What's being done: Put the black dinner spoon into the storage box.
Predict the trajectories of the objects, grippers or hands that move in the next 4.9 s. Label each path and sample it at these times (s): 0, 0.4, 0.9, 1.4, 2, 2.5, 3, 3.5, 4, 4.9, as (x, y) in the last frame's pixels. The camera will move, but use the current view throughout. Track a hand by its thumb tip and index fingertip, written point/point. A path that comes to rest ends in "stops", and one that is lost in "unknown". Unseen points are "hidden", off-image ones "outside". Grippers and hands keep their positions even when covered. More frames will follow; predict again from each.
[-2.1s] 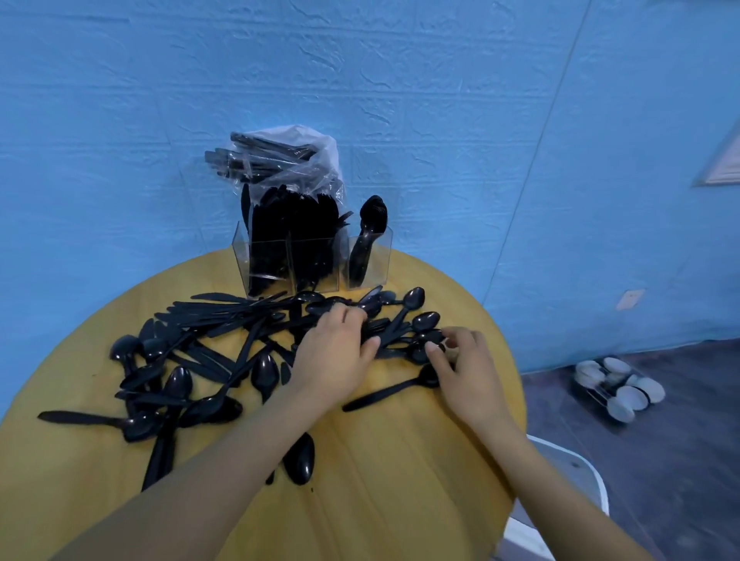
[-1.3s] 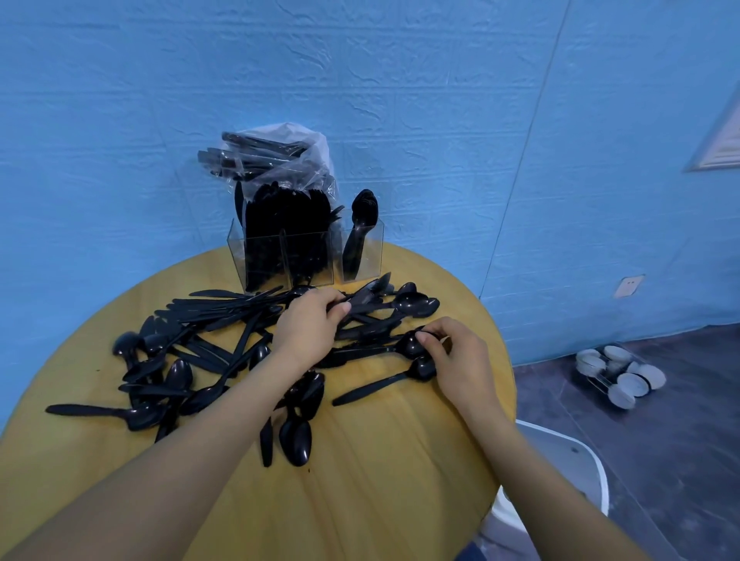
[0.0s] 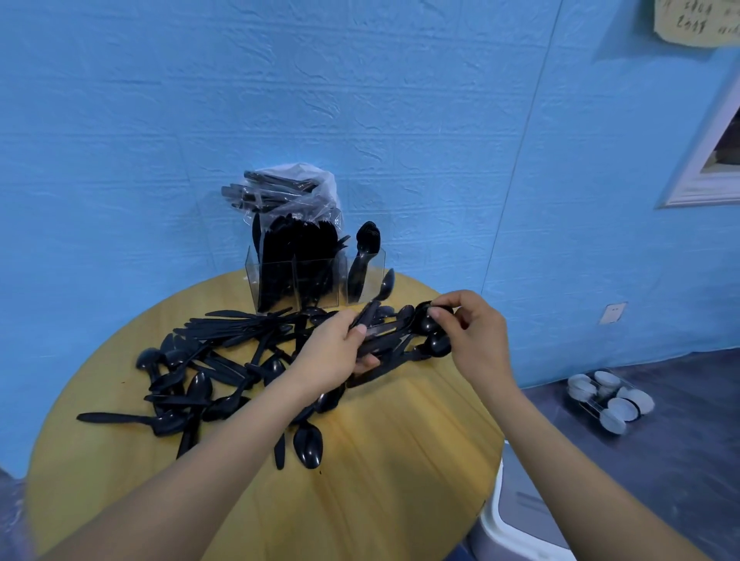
bunch of black plastic spoons: (391, 335) (393, 338) (388, 347) (391, 346) (396, 346) (399, 349) (388, 361) (384, 365) (382, 370) (395, 363)
black plastic spoon: (373, 303) (374, 306) (375, 319) (374, 319) (383, 326) (388, 326) (389, 310) (387, 308) (395, 317) hidden
left hand: (360, 320)/(375, 323) (365, 327)/(379, 336) (362, 339)/(378, 348) (363, 341)/(375, 350) (370, 347)/(390, 356) (372, 348)/(390, 356) (378, 325)/(383, 342) (375, 329)/(374, 342) (387, 341)/(381, 360) (363, 376)/(390, 311)
right hand: (433, 308)/(431, 307) (433, 298)/(438, 288) (429, 289)/(446, 311) (434, 300)/(427, 311) (419, 307)/(431, 322) (422, 309)/(429, 313) (404, 321)/(411, 325) (398, 322)/(398, 332) (409, 307)/(390, 340) (422, 322)/(408, 336)

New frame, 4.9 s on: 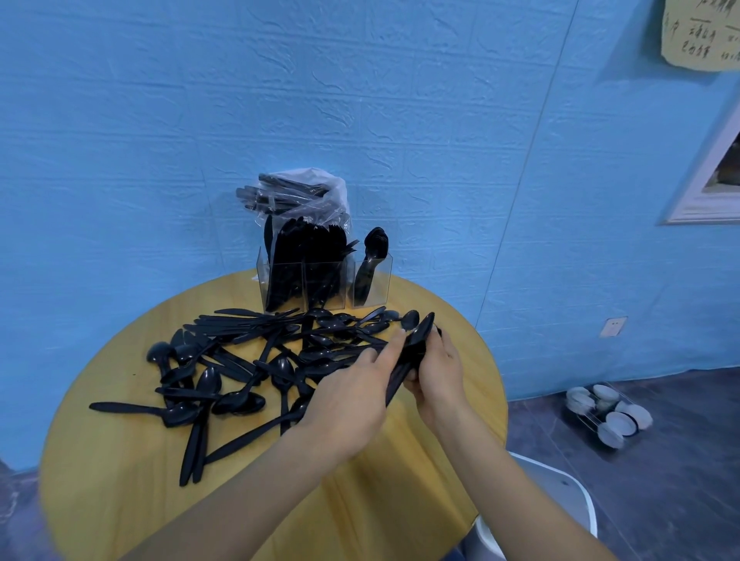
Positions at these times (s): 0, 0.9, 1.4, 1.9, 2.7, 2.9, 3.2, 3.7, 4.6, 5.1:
bunch of black plastic spoons: (401, 364) (406, 361) (376, 391) (380, 380) (380, 379) (363, 377) (272, 393) (244, 392) (320, 393) (319, 390)
black plastic spoon: hidden (303, 290) (344, 303) (380, 346) hidden hidden hidden hidden hidden hidden
black plastic spoon: (260, 430) (260, 430) (260, 430) (260, 430) (260, 430) (260, 430) (260, 430) (269, 423) (276, 392) (278, 382)
left hand: (369, 376)/(398, 314) (305, 298)/(324, 289) (328, 297)/(338, 291) (344, 343)/(354, 339) (373, 361)/(366, 347) (364, 384)/(369, 392) (277, 389)/(290, 399) (253, 400)/(263, 410) (310, 383)/(327, 384) (308, 367)/(329, 384)
right hand: (428, 326)/(414, 338) (429, 315)/(425, 325) (388, 339)/(382, 347) (408, 343)/(400, 343) (406, 326)/(393, 345) (372, 328)/(361, 349) (345, 358)/(338, 367) (314, 395)/(328, 381) (336, 347)/(337, 337) (338, 343)/(335, 336)

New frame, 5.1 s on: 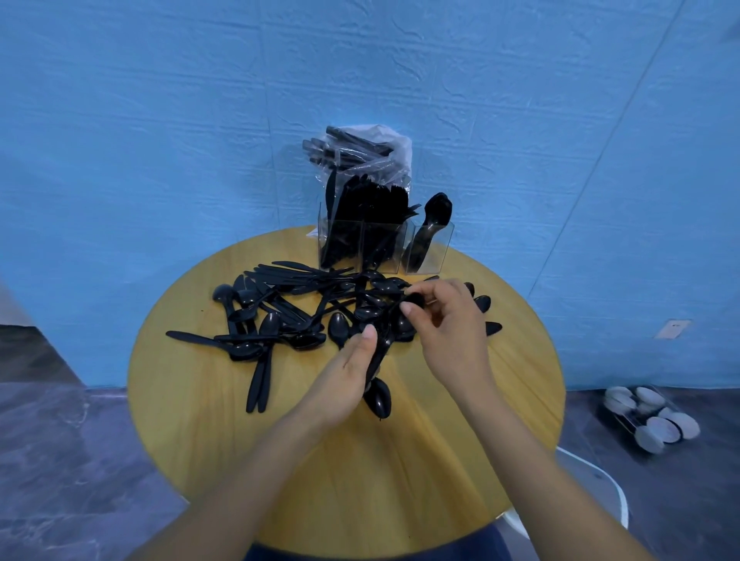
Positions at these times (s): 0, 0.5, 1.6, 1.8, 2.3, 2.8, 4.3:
bunch of black plastic spoons: (382, 345) (381, 354) (395, 351) (374, 369) (312, 348) (304, 345) (429, 343)
black plastic spoon: (387, 318) (388, 333) hidden hidden hidden hidden hidden
black plastic spoon: (376, 390) (376, 390) hidden hidden (366, 363) (350, 352) (438, 331)
left hand: (377, 320)/(387, 342) (374, 331)/(385, 338) (413, 352)/(409, 369) (386, 368)/(389, 377) (320, 351)/(331, 360) (314, 349)/(327, 358) (442, 315)/(449, 349)
right hand: (404, 302)/(403, 293) (401, 304)/(397, 297) (415, 304)/(408, 286) (394, 310)/(383, 299) (368, 373)/(381, 369) (370, 352)/(370, 350) (448, 294)/(462, 272)

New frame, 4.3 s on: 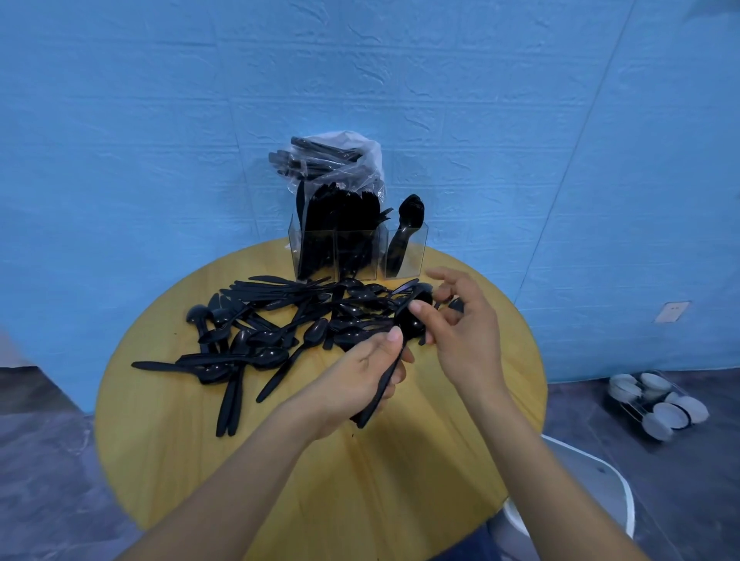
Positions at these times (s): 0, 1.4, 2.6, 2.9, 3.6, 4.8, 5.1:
bunch of black plastic spoons: (393, 353) (436, 199) (403, 201) (402, 203) (394, 223) stops
few black plastic spoons: hidden (440, 306) (440, 306) (440, 306) (440, 306) (439, 325) (440, 324)
left hand: (402, 324)/(416, 358) (392, 245)/(397, 217) (383, 243)/(399, 211) (380, 246)/(396, 212) (377, 251)/(394, 216) (406, 310)/(398, 285) (409, 331)/(405, 299)
right hand: (411, 301)/(421, 277) (460, 160)/(461, 169) (415, 158)/(423, 165) (418, 160)/(426, 168) (388, 200)/(391, 198) (425, 293)/(432, 289) (433, 295)/(446, 285)

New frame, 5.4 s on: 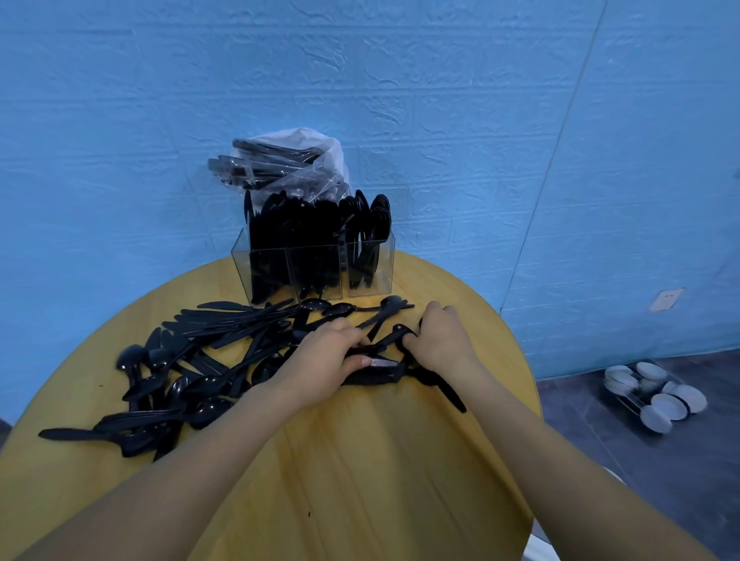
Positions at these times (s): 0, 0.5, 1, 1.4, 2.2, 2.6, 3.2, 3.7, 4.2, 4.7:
handful of black plastic spoons: (368, 359) (339, 290) (298, 268) (272, 292) (278, 315) (290, 324) (295, 330) (302, 309) (322, 294) (273, 307)
few black plastic spoons: (434, 372) (426, 343) (355, 316) (312, 352) (266, 373) (303, 378) (310, 375) (302, 354) (285, 377) (345, 359)
left hand: (372, 354)/(372, 338) (343, 289)/(340, 299) (308, 248)/(328, 266) (284, 267)/(310, 277) (293, 296)/(297, 283) (304, 295)/(317, 296) (309, 307)/(318, 294) (304, 318)/(307, 305) (323, 330)/(323, 318) (267, 302)/(278, 296)
right hand: (405, 330)/(421, 322) (414, 300)/(409, 292) (351, 263)/(355, 267) (325, 291)/(328, 301) (307, 321)/(299, 308) (318, 316)/(326, 311) (325, 306)/(324, 308) (349, 282)/(346, 294) (312, 307)/(317, 319) (392, 296)/(375, 302)

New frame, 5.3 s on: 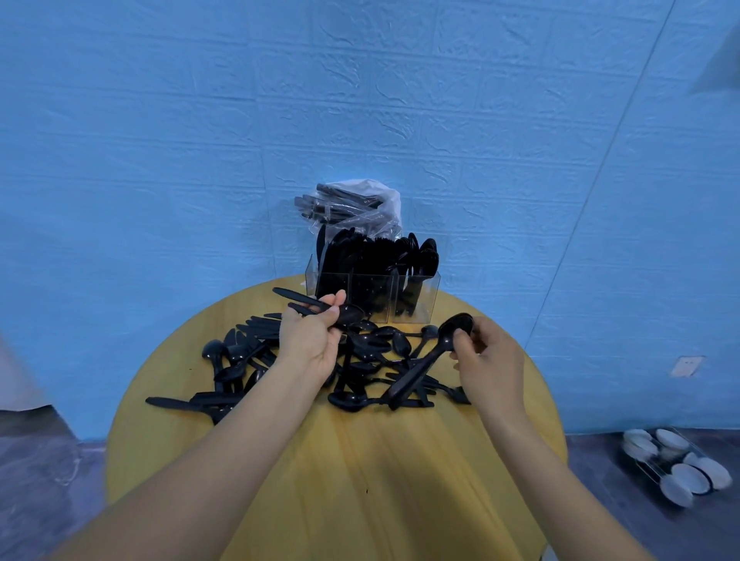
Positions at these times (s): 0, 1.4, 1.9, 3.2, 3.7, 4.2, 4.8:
handful of black plastic spoons: (321, 307) (369, 311) (378, 323) (395, 356) (369, 363) (354, 361) (353, 362)
few black plastic spoons: (425, 361) (419, 338) (410, 333) hidden hidden hidden hidden
black plastic spoon: (445, 391) (445, 391) (445, 391) (445, 391) (443, 382) (405, 364) (433, 367)
black plastic spoon: hidden hidden hidden (417, 367) (417, 367) (417, 367) (432, 369)
left hand: (337, 315)/(331, 297) (398, 309)/(378, 296) (394, 320)/(373, 318) (400, 363)/(402, 388) (374, 373)/(374, 401) (358, 369)/(366, 391) (358, 370)/(366, 392)
right hand: (459, 329)/(446, 330) (436, 336)/(428, 334) (434, 324)/(419, 329) (448, 336)/(435, 345) (466, 380)/(457, 378) (380, 365)/(428, 354) (459, 356)/(449, 357)

